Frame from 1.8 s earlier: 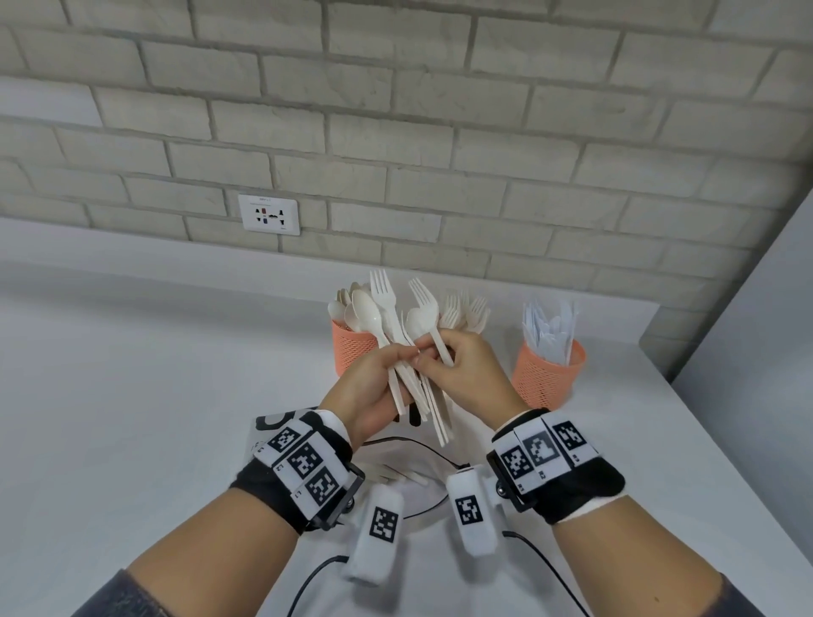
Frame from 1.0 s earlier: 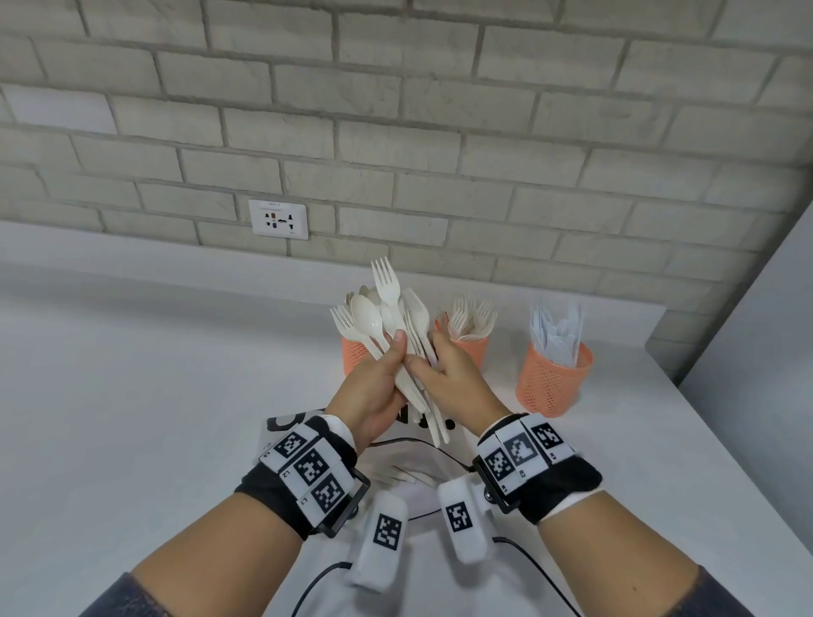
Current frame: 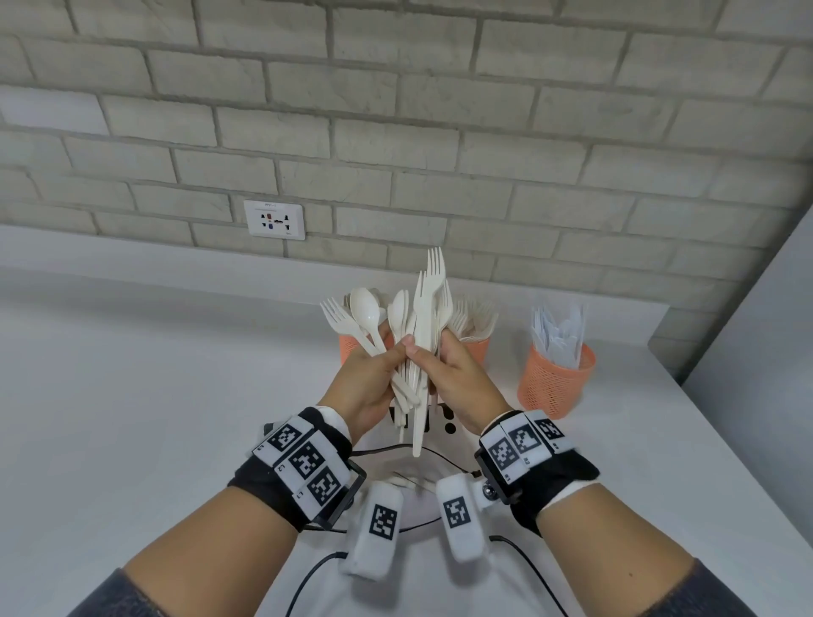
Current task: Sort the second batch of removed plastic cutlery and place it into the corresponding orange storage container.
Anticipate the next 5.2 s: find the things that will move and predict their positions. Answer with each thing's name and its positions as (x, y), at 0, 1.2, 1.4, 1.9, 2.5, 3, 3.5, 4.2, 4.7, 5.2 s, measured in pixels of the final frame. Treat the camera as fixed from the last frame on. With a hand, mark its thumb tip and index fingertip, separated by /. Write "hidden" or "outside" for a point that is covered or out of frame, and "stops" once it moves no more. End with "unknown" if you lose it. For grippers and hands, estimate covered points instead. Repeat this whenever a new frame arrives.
bunch of white plastic cutlery: (400, 346) (382, 324) (380, 322) (396, 324) (393, 338) (380, 303) (412, 256) (422, 284) (416, 288) (413, 295)
white plastic fork: (349, 328) (348, 300) (343, 300) (395, 280) (489, 276) hidden hidden (461, 322) stops
left hand: (412, 336)/(421, 314) (403, 324)/(411, 316) (403, 324)/(412, 314) (431, 337)/(418, 312) (403, 350)/(418, 330) (400, 324)/(408, 303) (399, 306)/(396, 301) (380, 312)/(361, 284) (381, 306)/(362, 288) (378, 304)/(362, 290)
right hand: (408, 343)/(402, 330) (473, 281)/(462, 290) (463, 293)/(469, 271) (382, 276)/(384, 254) (493, 247)/(500, 223) (426, 282)/(423, 272) (390, 247)/(389, 249) (415, 266)/(416, 267) (406, 270)/(403, 279) (394, 285)/(393, 289)

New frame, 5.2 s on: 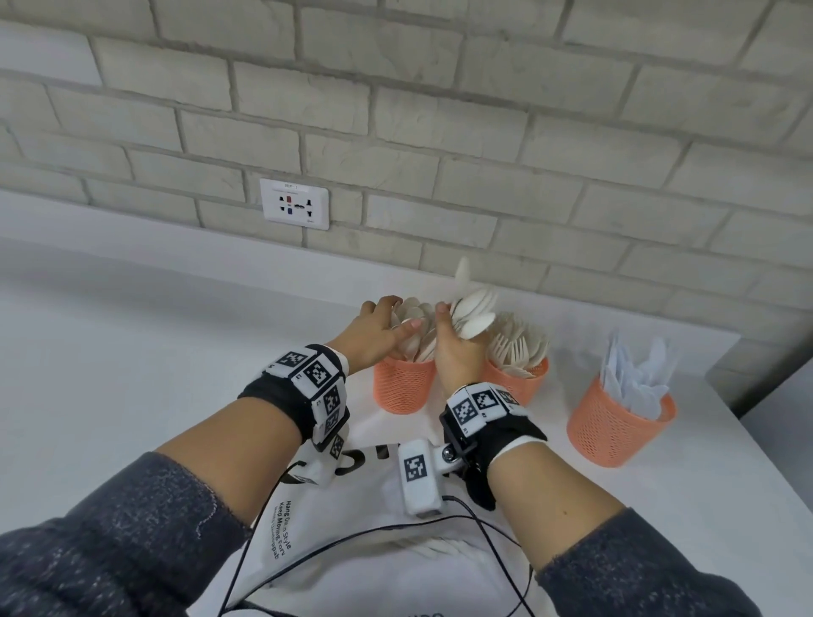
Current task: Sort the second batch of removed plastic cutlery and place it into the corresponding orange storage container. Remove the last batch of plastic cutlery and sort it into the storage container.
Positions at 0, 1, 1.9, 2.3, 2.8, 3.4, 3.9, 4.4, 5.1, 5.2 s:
white zip packaging bag: (381, 532) (381, 532) (408, 508) (414, 508) (421, 510) (410, 512) (423, 548) stops
bunch of white plastic cutlery: (465, 315) (408, 334) stops
bunch of white plastic cutlery: (434, 547) (434, 547) (434, 547) (386, 486) (425, 522) (508, 477) (523, 456) (563, 432) (510, 431) (504, 433)
left hand: (420, 321)/(398, 299) (410, 316)/(397, 289) (390, 433)/(379, 441) (394, 419)/(381, 427) (390, 434)/(381, 443) (395, 539)/(396, 507) (397, 404)/(409, 398) (532, 466)/(537, 484) (542, 410)/(552, 409) (528, 406)/(532, 401)
right hand: (442, 301)/(440, 305) (423, 311)/(446, 274) (404, 513)/(419, 425) (403, 505)/(400, 463) (433, 534)/(443, 500) (533, 535)/(507, 497) (537, 501)/(508, 449) (536, 416)/(541, 385) (506, 439)/(499, 399) (505, 446)/(496, 407)

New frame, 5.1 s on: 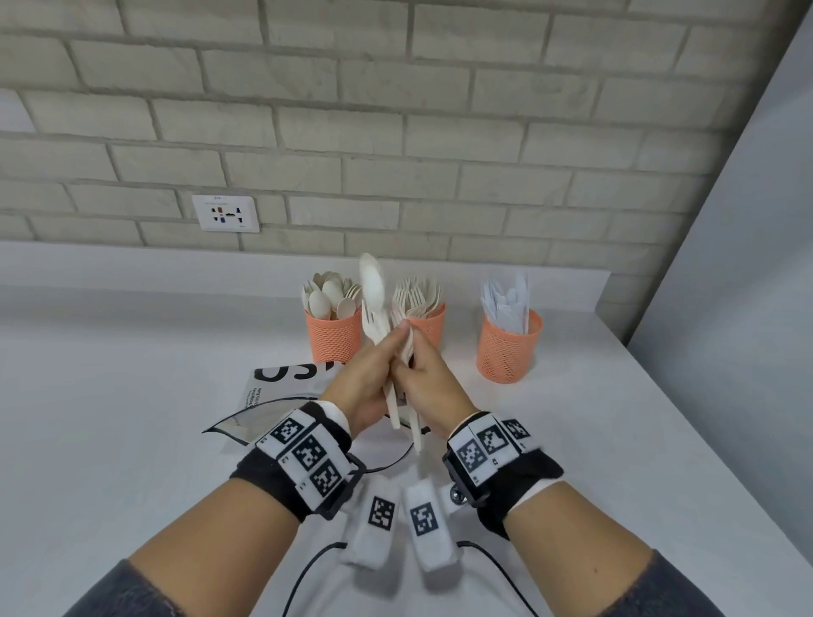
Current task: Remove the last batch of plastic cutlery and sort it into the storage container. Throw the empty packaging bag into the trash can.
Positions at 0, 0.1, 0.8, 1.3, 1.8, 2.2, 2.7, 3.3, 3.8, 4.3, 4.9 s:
white zip packaging bag: (299, 405) (299, 405) (299, 405) (299, 405) (299, 405) (299, 405) (299, 405) (299, 405) (299, 405) (299, 405) (298, 449)
bunch of white plastic cutlery: (385, 337) (383, 341) (400, 310) (413, 309) (390, 292) (364, 291) (363, 280) (347, 258) (330, 297) stops
small bunch of white plastic forks: hidden hidden (430, 332) (517, 282) (477, 239) (431, 278) (409, 294) stops
left hand: (408, 321)/(424, 324) (403, 322)/(415, 325) (406, 296)/(432, 317) (429, 318)/(438, 324) (407, 302)/(413, 305) (380, 297)/(384, 299) (372, 295)/(382, 294) (318, 267)/(323, 261) (319, 279)/(329, 267) (275, 351)/(288, 342) (251, 422)/(229, 418)
right hand: (386, 346)/(379, 320) (385, 351)/(376, 324) (403, 356)/(408, 320) (503, 317)/(497, 293) (461, 246)/(460, 237) (422, 268)/(442, 249) (401, 251)/(403, 232) (343, 219)/(357, 219) (312, 280)/(325, 265) (314, 344)/(311, 315) (384, 449)/(391, 412)

